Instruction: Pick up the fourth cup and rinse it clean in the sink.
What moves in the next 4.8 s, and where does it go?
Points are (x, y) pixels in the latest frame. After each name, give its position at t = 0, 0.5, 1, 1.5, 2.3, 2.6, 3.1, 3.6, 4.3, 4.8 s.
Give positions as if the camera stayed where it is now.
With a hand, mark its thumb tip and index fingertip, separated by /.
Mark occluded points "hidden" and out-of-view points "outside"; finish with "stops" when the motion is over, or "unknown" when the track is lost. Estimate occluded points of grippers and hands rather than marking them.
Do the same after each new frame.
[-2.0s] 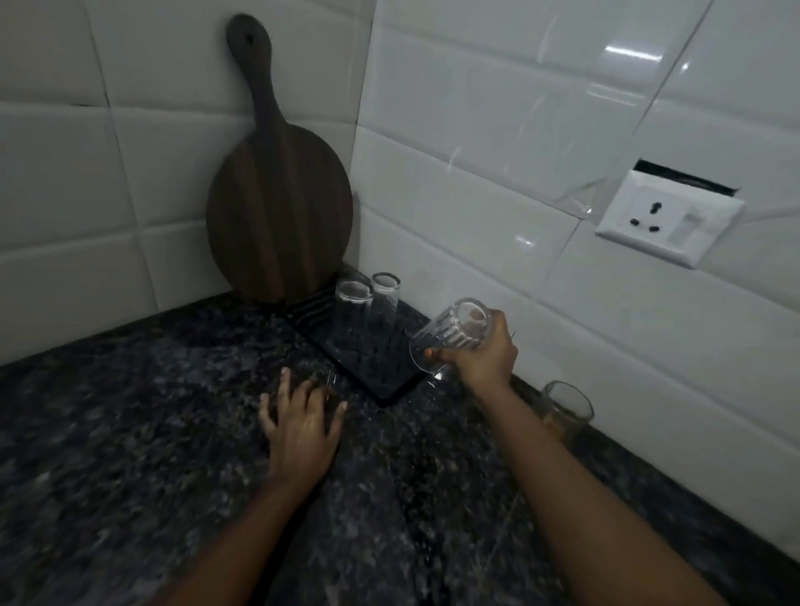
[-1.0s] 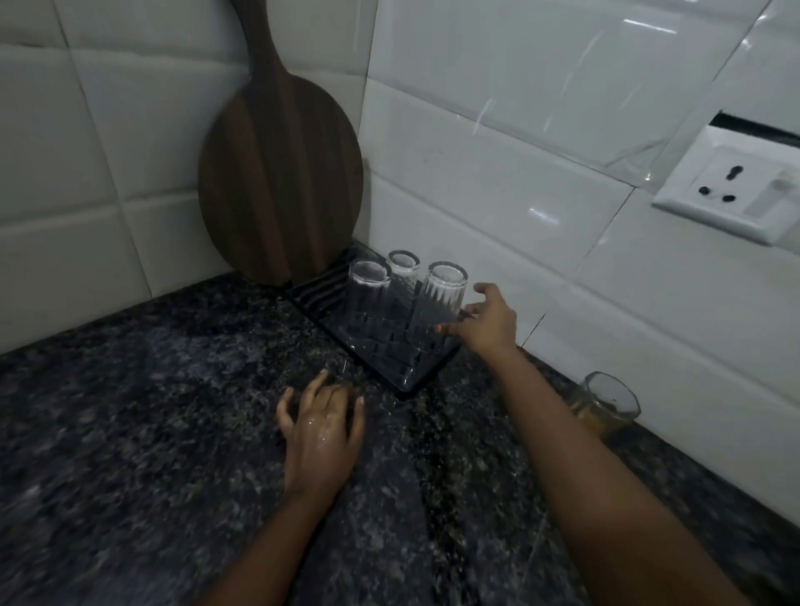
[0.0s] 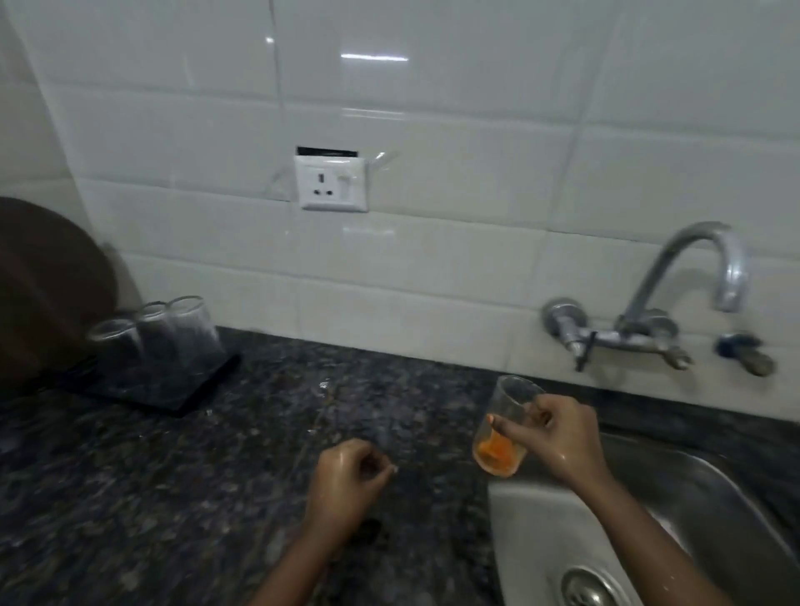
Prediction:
plain clear drinking glass: (506, 426) (722, 446) (699, 430) (696, 440) (684, 469) (690, 477) (658, 484) (665, 455) (653, 453) (660, 442)
left hand: (391, 474)/(383, 477) (572, 379)/(564, 412) (584, 325)/(574, 369) (604, 368)/(603, 372) (670, 487)/(673, 467) (606, 448)/(622, 430) (625, 434)/(628, 445) (654, 386)/(654, 418) (660, 386)/(644, 415) (670, 381)/(660, 418)
right hand: (490, 421)/(543, 440) (678, 437)/(719, 435) (662, 424)/(694, 371) (657, 444)/(682, 405) (660, 484)/(645, 428) (676, 483)/(673, 420) (657, 444)/(616, 462) (645, 430)/(632, 414) (636, 481)/(654, 423) (632, 467)/(647, 436)

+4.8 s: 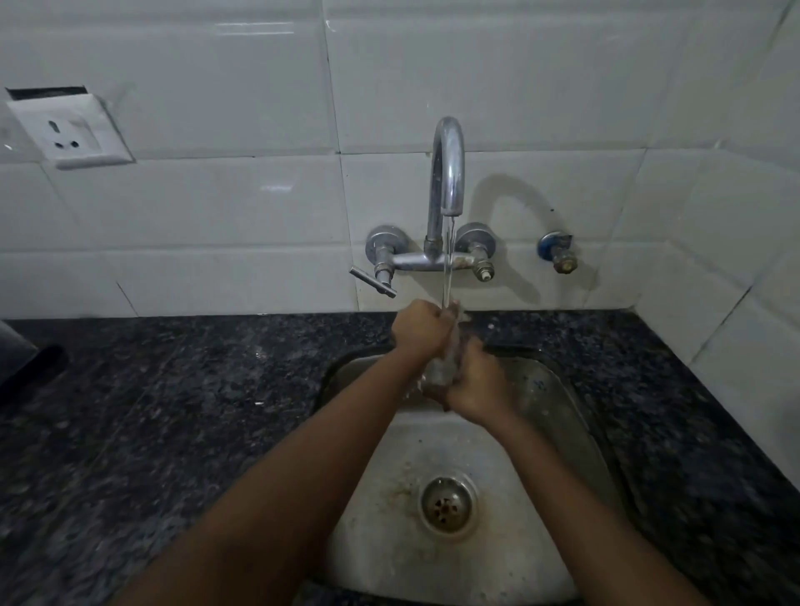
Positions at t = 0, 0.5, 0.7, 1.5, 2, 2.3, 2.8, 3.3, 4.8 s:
plain clear drinking glass: (444, 356) (456, 337) (456, 338) (455, 348) (444, 368) (450, 360) (448, 358) (451, 368) (433, 348)
left hand: (457, 294)/(449, 333) (433, 322)/(448, 332) (461, 350)/(467, 351) (444, 287)/(449, 316) (448, 305)/(448, 340) (453, 301)/(457, 335) (447, 294)/(446, 333) (448, 305)/(446, 340) (450, 368)/(420, 335)
right hand: (422, 385)/(447, 352) (442, 369)/(449, 323) (455, 364)/(448, 307) (446, 371)/(460, 309) (433, 401)/(457, 336) (445, 392)/(472, 350) (433, 387)/(458, 341) (428, 389)/(437, 363) (432, 303)/(432, 326)

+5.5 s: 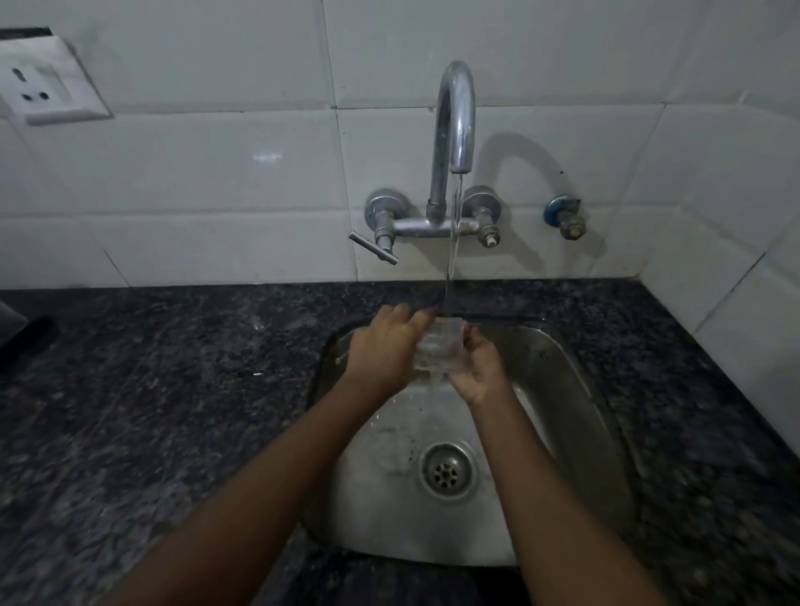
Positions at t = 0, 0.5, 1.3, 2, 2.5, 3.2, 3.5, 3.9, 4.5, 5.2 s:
plain clear drinking glass: (438, 346) (383, 367) (439, 327) (452, 306) (439, 345) (376, 436) (419, 441) (440, 422) (234, 395) outside
left hand: (422, 356)/(429, 305) (419, 363)/(374, 347) (420, 297)/(430, 308) (383, 234)/(372, 237) (462, 404)/(432, 339) (410, 434)/(400, 460) (404, 393)/(451, 440) (423, 403)/(470, 446) (141, 470)/(166, 488) outside
right hand: (461, 331)/(448, 327) (428, 326)/(416, 331) (446, 296)/(447, 293) (430, 311)/(471, 253) (463, 327)/(450, 307) (435, 374)/(441, 374) (408, 381)/(417, 411) (437, 459)/(429, 390) (216, 409)/(230, 345) outside

